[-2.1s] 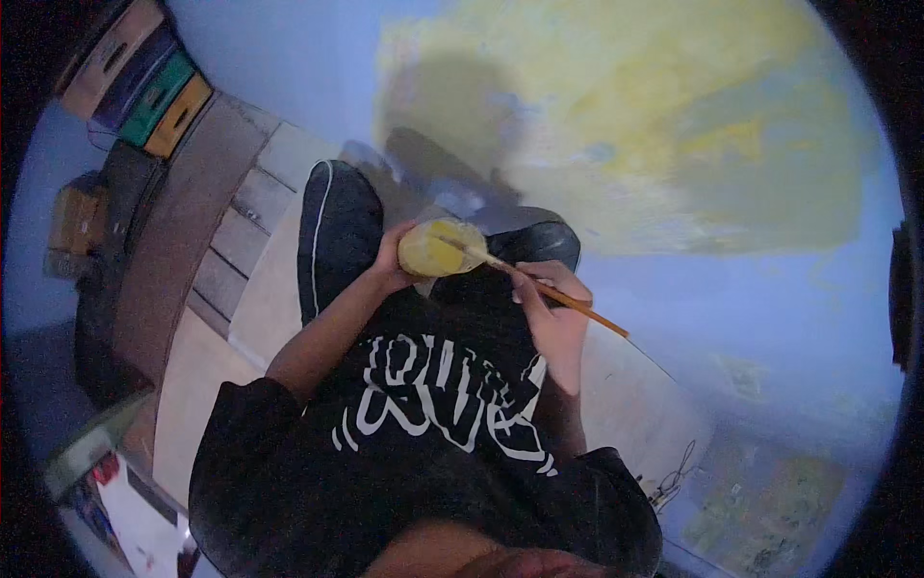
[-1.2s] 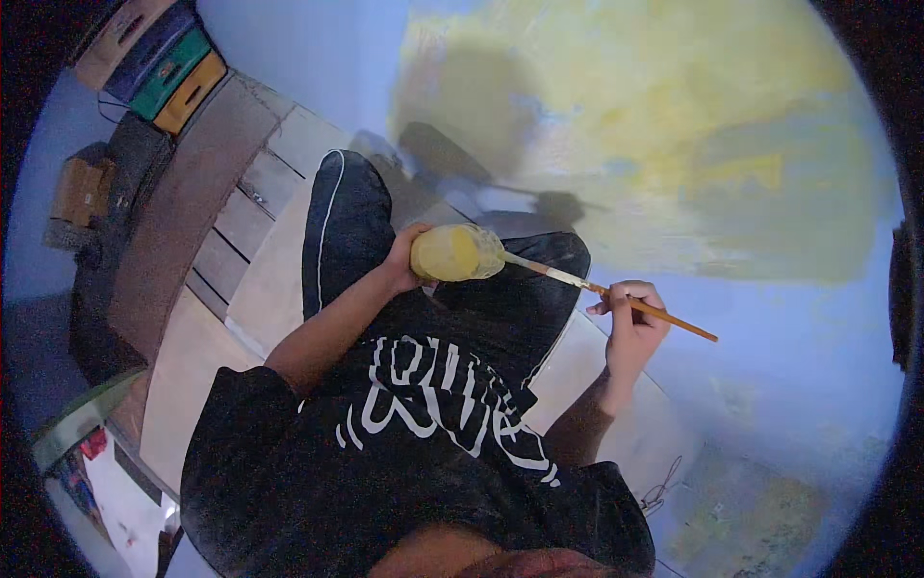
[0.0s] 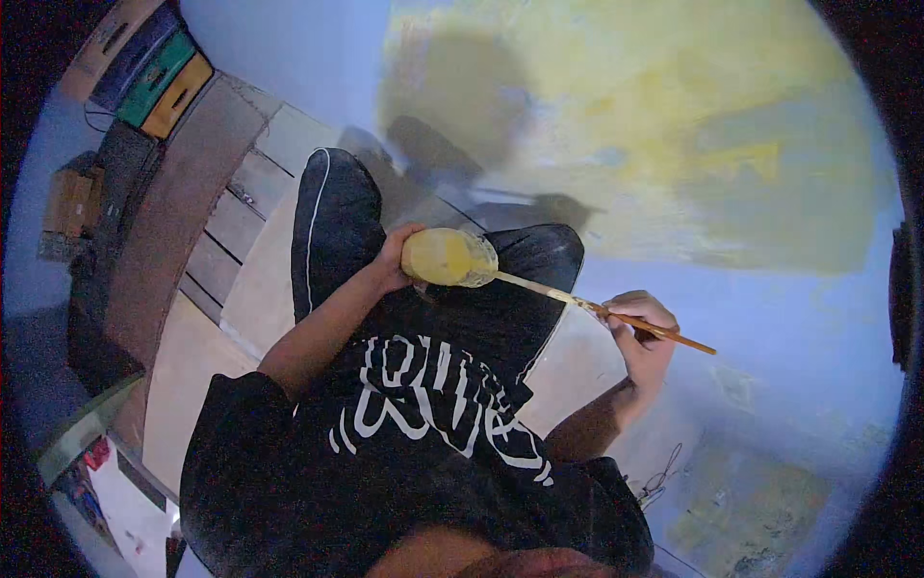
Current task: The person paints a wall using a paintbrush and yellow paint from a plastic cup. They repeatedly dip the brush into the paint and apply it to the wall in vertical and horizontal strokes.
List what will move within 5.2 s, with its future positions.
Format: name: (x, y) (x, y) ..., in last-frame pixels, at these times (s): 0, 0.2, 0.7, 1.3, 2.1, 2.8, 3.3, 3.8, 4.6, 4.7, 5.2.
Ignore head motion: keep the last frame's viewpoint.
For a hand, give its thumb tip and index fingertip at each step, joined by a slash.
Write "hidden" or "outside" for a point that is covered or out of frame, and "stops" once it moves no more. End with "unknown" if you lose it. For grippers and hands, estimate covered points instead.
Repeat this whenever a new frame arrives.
clear plastic cup of yellow paint: (449, 257) (447, 260) (449, 274) (450, 276) (384, 228) (292, 216) (416, 261) (405, 266) (409, 266) (410, 266) (409, 255)
long orange-handled paintbrush: (603, 311) (586, 305) (518, 312) (524, 316) (432, 168) (167, 200) (349, 228) (442, 268) (465, 293) (465, 291) (474, 270)
left hand: (418, 220)/(443, 233) (418, 226)/(442, 241) (430, 229)/(450, 247) (431, 231)/(450, 247) (364, 214)/(409, 215) (285, 193)/(337, 188) (381, 227)/(419, 230) (380, 226)/(403, 233) (383, 224)/(406, 233) (383, 230)/(402, 236) (382, 218)/(404, 228)
right hand: (611, 318)/(614, 310) (595, 308)/(598, 300) (561, 291)/(561, 250) (505, 269)/(522, 246) (527, 295)/(546, 278) (551, 329)/(560, 322) (438, 315)/(462, 260) (441, 268)/(444, 265) (465, 296)/(468, 294) (465, 293)/(466, 290) (484, 265)/(480, 272)

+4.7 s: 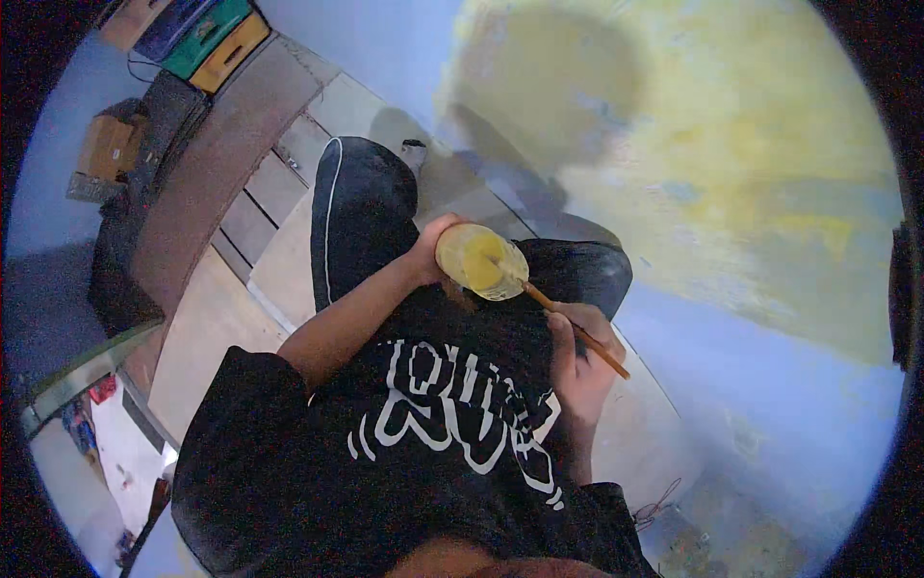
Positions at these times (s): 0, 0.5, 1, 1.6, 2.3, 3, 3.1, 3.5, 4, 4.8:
clear plastic cup of yellow paint: (481, 262) (481, 250) (477, 236) (482, 242) (485, 245) (462, 236) (450, 232) (421, 192) (430, 172) (436, 181)
long orange-handled paintbrush: (557, 311) (568, 288) (607, 292) (620, 300) (631, 297) (626, 264) (628, 260) (727, 242) (884, 257) (859, 283)
left hand: (458, 218)/(477, 228) (458, 205)/(480, 220) (446, 192)/(476, 214) (451, 194)/(477, 214) (458, 194)/(483, 218) (439, 192)/(470, 211) (431, 192)/(460, 213) (410, 162)/(439, 175) (417, 142)/(446, 156) (422, 150)/(452, 162)
right hand: (557, 314)/(558, 310) (581, 285)/(574, 291) (669, 311)/(651, 312) (688, 324)/(678, 323) (706, 308)/(688, 317) (679, 304)/(661, 301) (674, 309)/(660, 303) (725, 303)/(727, 301) (873, 281)/(885, 282) (847, 309)/(853, 305)

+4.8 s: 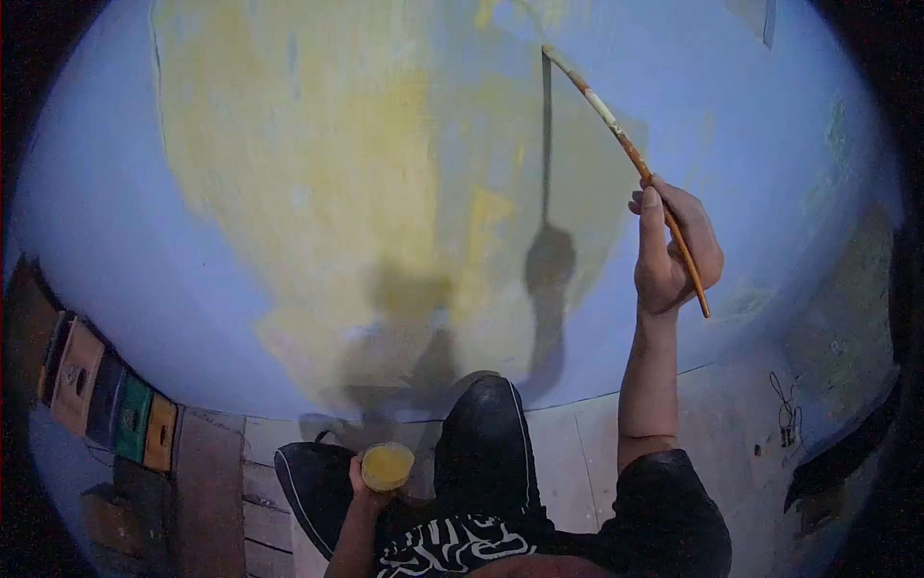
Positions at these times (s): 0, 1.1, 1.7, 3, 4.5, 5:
long orange-handled paintbrush: (641, 165) (621, 118) (609, 137) (627, 137) (673, 162) (666, 161)
right hand: (659, 190)/(658, 179) (633, 132)/(629, 121) (628, 152)/(627, 147) (635, 141)/(630, 138) (679, 188)/(675, 175) (672, 177)/(678, 174)

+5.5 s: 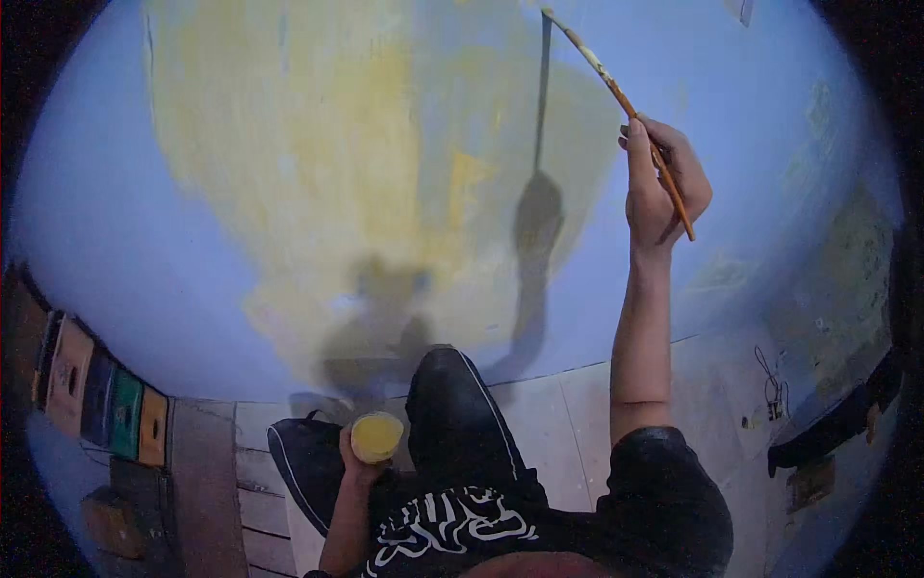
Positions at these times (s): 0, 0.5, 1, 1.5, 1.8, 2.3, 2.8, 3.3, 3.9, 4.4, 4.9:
clear plastic cup of yellow paint: (375, 436) (376, 439) (375, 440) (373, 440) (374, 441) (374, 440) (387, 433) (401, 424) stops
long orange-handled paintbrush: (631, 113) (641, 160) (643, 159) (639, 142) (627, 158) (630, 150) (496, 352) (441, 390) (450, 378) (483, 353) (492, 347)
right hand: (640, 124)/(641, 122) (643, 165)/(646, 165) (650, 165)/(648, 163) (650, 151)/(647, 148) (637, 159)/(637, 160) (634, 153)/(634, 155) (548, 328)/(550, 330) (443, 384)/(448, 383) (453, 363)/(460, 367) (499, 319)/(501, 330) (523, 307)/(524, 318)

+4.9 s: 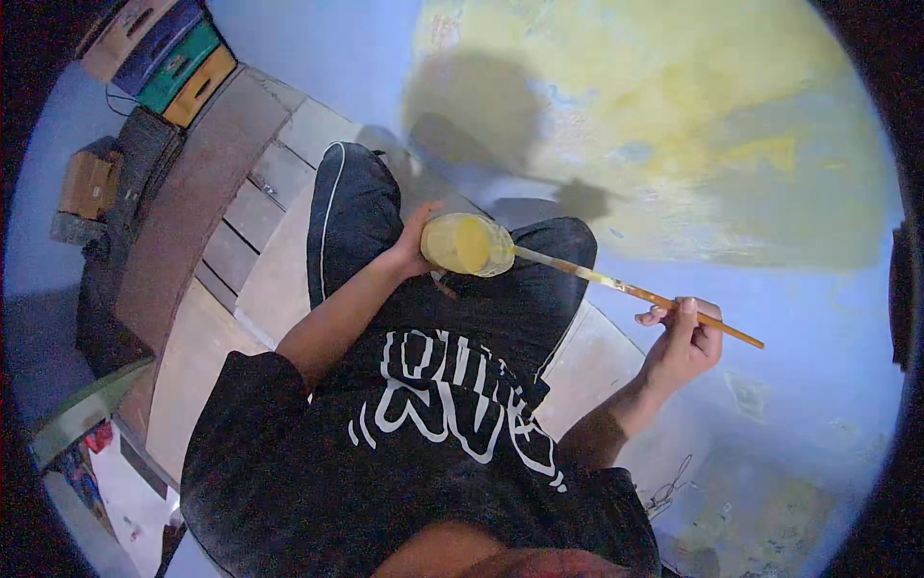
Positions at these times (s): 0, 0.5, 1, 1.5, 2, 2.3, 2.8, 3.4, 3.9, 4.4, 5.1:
clear plastic cup of yellow paint: (466, 244) (466, 244) (453, 248) (444, 239) stops
long orange-handled paintbrush: (638, 292) (627, 299) (643, 282) (861, 342) (883, 301) (876, 299) (881, 297) (875, 306) (871, 317) (857, 312) (866, 305)
right hand: (689, 297)/(679, 302) (662, 305)/(659, 302) (684, 314)/(678, 308) (850, 362)/(852, 364) (879, 300)/(881, 306) (873, 298)/(873, 304) (878, 301)/(878, 305) (875, 310)/(874, 312) (872, 316)/(871, 318) (858, 317)/(855, 318) (861, 310)/(860, 312)

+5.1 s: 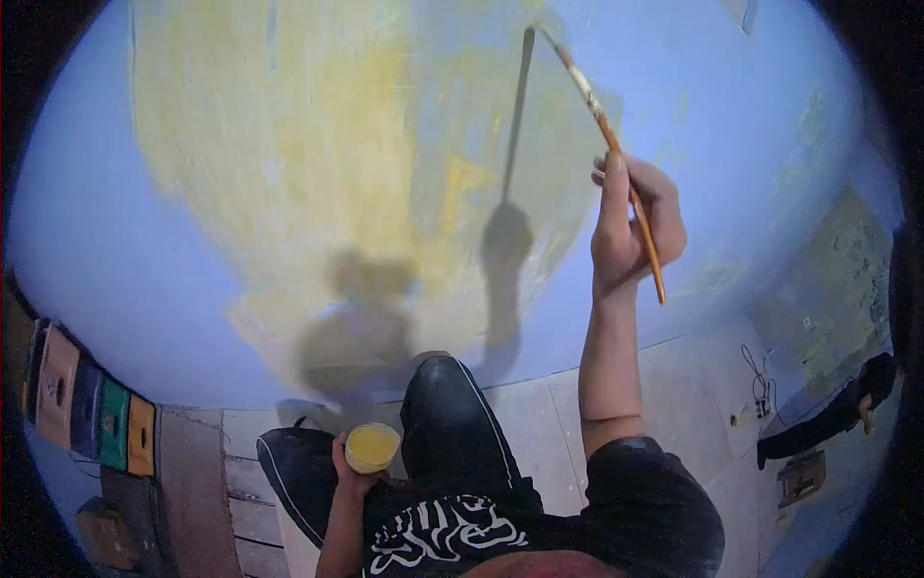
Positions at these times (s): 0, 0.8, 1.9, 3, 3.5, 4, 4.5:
clear plastic cup of yellow paint: (371, 448) (367, 445) (392, 429) (392, 428) (390, 429) (380, 444) (365, 446)
long orange-handled paintbrush: (616, 152) (459, 360) (429, 416) (479, 372) (481, 366) (550, 305) (699, 135)
right hand: (617, 162)/(619, 164) (492, 355)/(490, 358) (429, 418)/(426, 415) (498, 348)/(501, 354) (495, 337)/(501, 352) (585, 308)/(582, 313) (706, 151)/(706, 142)

